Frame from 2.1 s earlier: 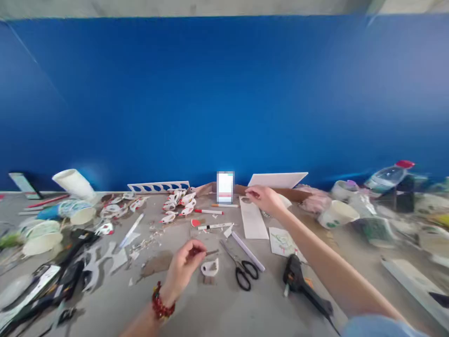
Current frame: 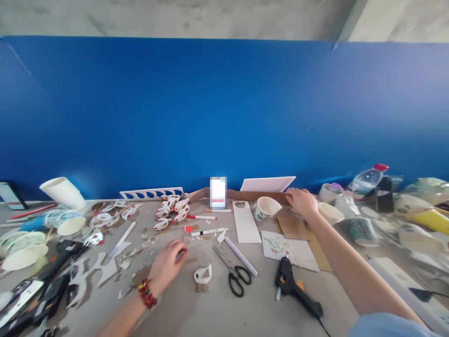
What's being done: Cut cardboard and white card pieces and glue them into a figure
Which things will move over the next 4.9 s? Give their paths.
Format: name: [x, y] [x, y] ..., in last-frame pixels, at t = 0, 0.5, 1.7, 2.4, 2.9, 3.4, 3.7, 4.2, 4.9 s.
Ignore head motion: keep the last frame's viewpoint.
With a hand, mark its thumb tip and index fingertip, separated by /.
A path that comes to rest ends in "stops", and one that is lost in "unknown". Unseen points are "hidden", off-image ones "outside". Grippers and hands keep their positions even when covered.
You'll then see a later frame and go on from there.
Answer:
long brown cardboard strip: [240, 196] [242, 196] [249, 167] [186, 226] [194, 251] [188, 255] [188, 255] [190, 255] [175, 249]
white foam board: [267, 184] [267, 184] [267, 184] [265, 187] [263, 188] [262, 184] [260, 184] [258, 188] [257, 188]
left hand: [188, 250]/[189, 253] [210, 183]/[209, 180] [212, 185]/[210, 182] [191, 235]/[196, 238] [173, 256]/[174, 256] [172, 264]/[173, 262] [173, 264]/[173, 264] [175, 263]/[174, 262] [163, 257]/[161, 255]
right hand: [290, 195]/[287, 194] [288, 194]/[282, 194] [309, 170]/[306, 170] [275, 227]/[269, 228] [265, 179]/[264, 180] [265, 176]/[260, 174] [259, 171]/[255, 170] [255, 176]/[251, 174] [263, 224]/[249, 220]

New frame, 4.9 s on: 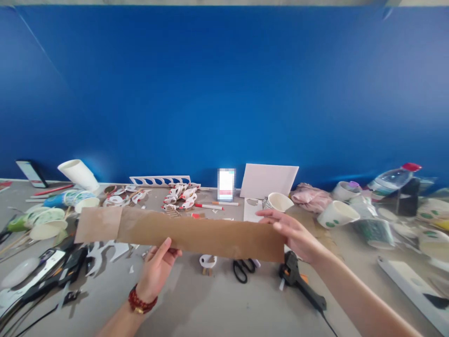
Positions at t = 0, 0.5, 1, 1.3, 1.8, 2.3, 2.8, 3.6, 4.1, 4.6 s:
long brown cardboard strip: [182, 234] [177, 231] [154, 237] [134, 245] [103, 246] [96, 250] [92, 254] [106, 269] [107, 274] [108, 275]
black-handled scissors: [240, 265] [240, 265] [240, 265] [240, 265] [240, 265] [237, 263] [244, 262] [213, 276] stops
left hand: [171, 240]/[169, 238] [159, 235]/[158, 235] [129, 244]/[145, 214] [107, 262]/[133, 214] [182, 268]/[181, 291] [169, 248]/[172, 269] [175, 251]/[179, 271] [197, 257]/[195, 255] [201, 264]/[203, 258] [201, 261]/[204, 259]
right hand: [274, 217]/[258, 212] [264, 232]/[256, 231] [259, 259]/[243, 251] [249, 273]/[234, 268] [230, 261]/[223, 252] [244, 272]/[245, 266] [250, 272]/[253, 273] [215, 303]/[216, 304] [213, 296]/[218, 301] [212, 292]/[221, 305]

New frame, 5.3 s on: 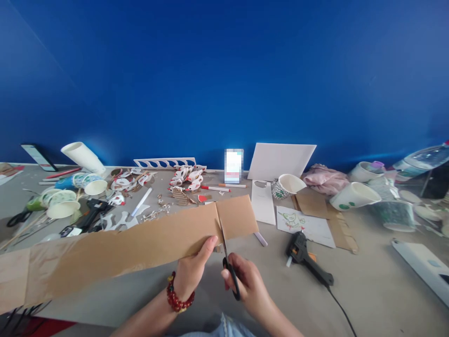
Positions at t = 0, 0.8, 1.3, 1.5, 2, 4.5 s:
long brown cardboard strip: [123, 251] [128, 251] [128, 252] [127, 251] [128, 255] [133, 271]
black-handled scissors: [227, 258] [231, 260] [232, 261] [232, 261] [235, 262] [242, 288]
left hand: [210, 241]/[213, 240] [216, 250]/[221, 247] [217, 254]/[223, 249] [215, 257]/[223, 251] [217, 262]/[225, 255] [228, 289]/[235, 287]
right hand: [221, 269]/[231, 281] [223, 271]/[234, 280] [225, 270]/[236, 283] [226, 272]/[236, 283] [227, 270]/[236, 285] [235, 290]/[238, 315]

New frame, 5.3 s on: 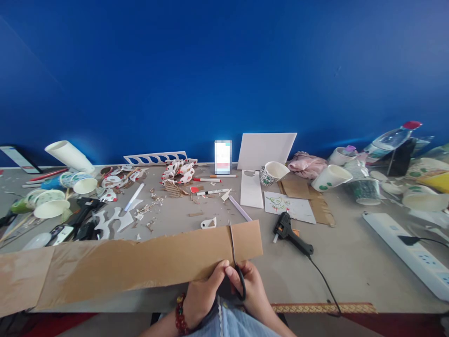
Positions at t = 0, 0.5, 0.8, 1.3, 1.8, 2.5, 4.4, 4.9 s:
long brown cardboard strip: [126, 265] [114, 244] [107, 232] [91, 196] [89, 196] [127, 169] [323, 117] [318, 107]
black-handled scissors: [234, 264] [243, 264] [251, 247] [245, 238] [244, 238] [244, 245] stops
right hand: [224, 270]/[233, 285] [233, 270]/[250, 282] [251, 253]/[261, 258] [244, 244]/[253, 242] [253, 247]/[252, 237] [231, 216]/[227, 213] [309, 153]/[312, 151] [306, 155]/[316, 147]

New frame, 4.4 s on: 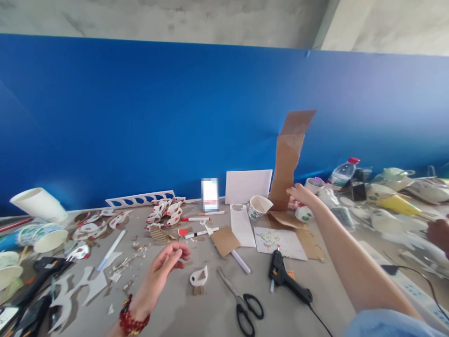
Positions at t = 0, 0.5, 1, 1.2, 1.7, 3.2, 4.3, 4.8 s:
small brown cardboard square: [224, 242] [224, 242] [224, 242] [221, 241] [222, 255] [162, 262] [200, 289] [200, 294]
tiny thin cardboard strip: [184, 266] [184, 266] [184, 266] [184, 266] hidden [184, 265] [196, 264] [197, 266]
left hand: [181, 249]/[188, 250] [182, 252]/[185, 259] [194, 277]/[198, 277] [197, 280]/[202, 285] [191, 267]/[204, 268] [153, 266]/[155, 259] [193, 288]/[194, 290] [194, 267]/[190, 281]
right hand: [285, 187]/[288, 185] [283, 191]/[289, 183] [242, 268]/[233, 261] [232, 257]/[221, 244] [236, 267]/[222, 260] [194, 260]/[191, 263] [202, 264]/[206, 267] [204, 269]/[206, 269]

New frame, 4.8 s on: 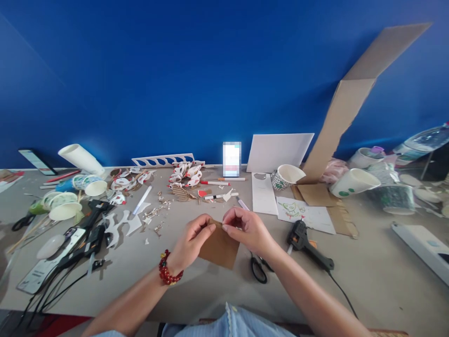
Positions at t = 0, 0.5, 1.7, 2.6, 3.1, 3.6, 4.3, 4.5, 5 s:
black-handled scissors: [255, 261] [255, 261] [255, 261] [255, 261] [256, 253] [268, 252] [245, 246] [242, 243] [240, 240]
small brown cardboard square: [220, 245] [220, 244] [221, 243] [223, 243] [220, 236] [218, 232] [229, 209] stops
left hand: [215, 224]/[210, 234] [210, 223]/[210, 233] [209, 226]/[212, 233] [214, 226]/[214, 235] [211, 222]/[213, 228] [209, 218]/[211, 223] [216, 196]/[217, 198] stops
right hand: [225, 226]/[226, 226] [230, 227]/[229, 225] [227, 225]/[228, 227] [237, 219]/[234, 219] [259, 269]/[266, 261] [273, 263]/[277, 265] [246, 263]/[241, 261] [244, 260]/[240, 259] [240, 255]/[239, 258]

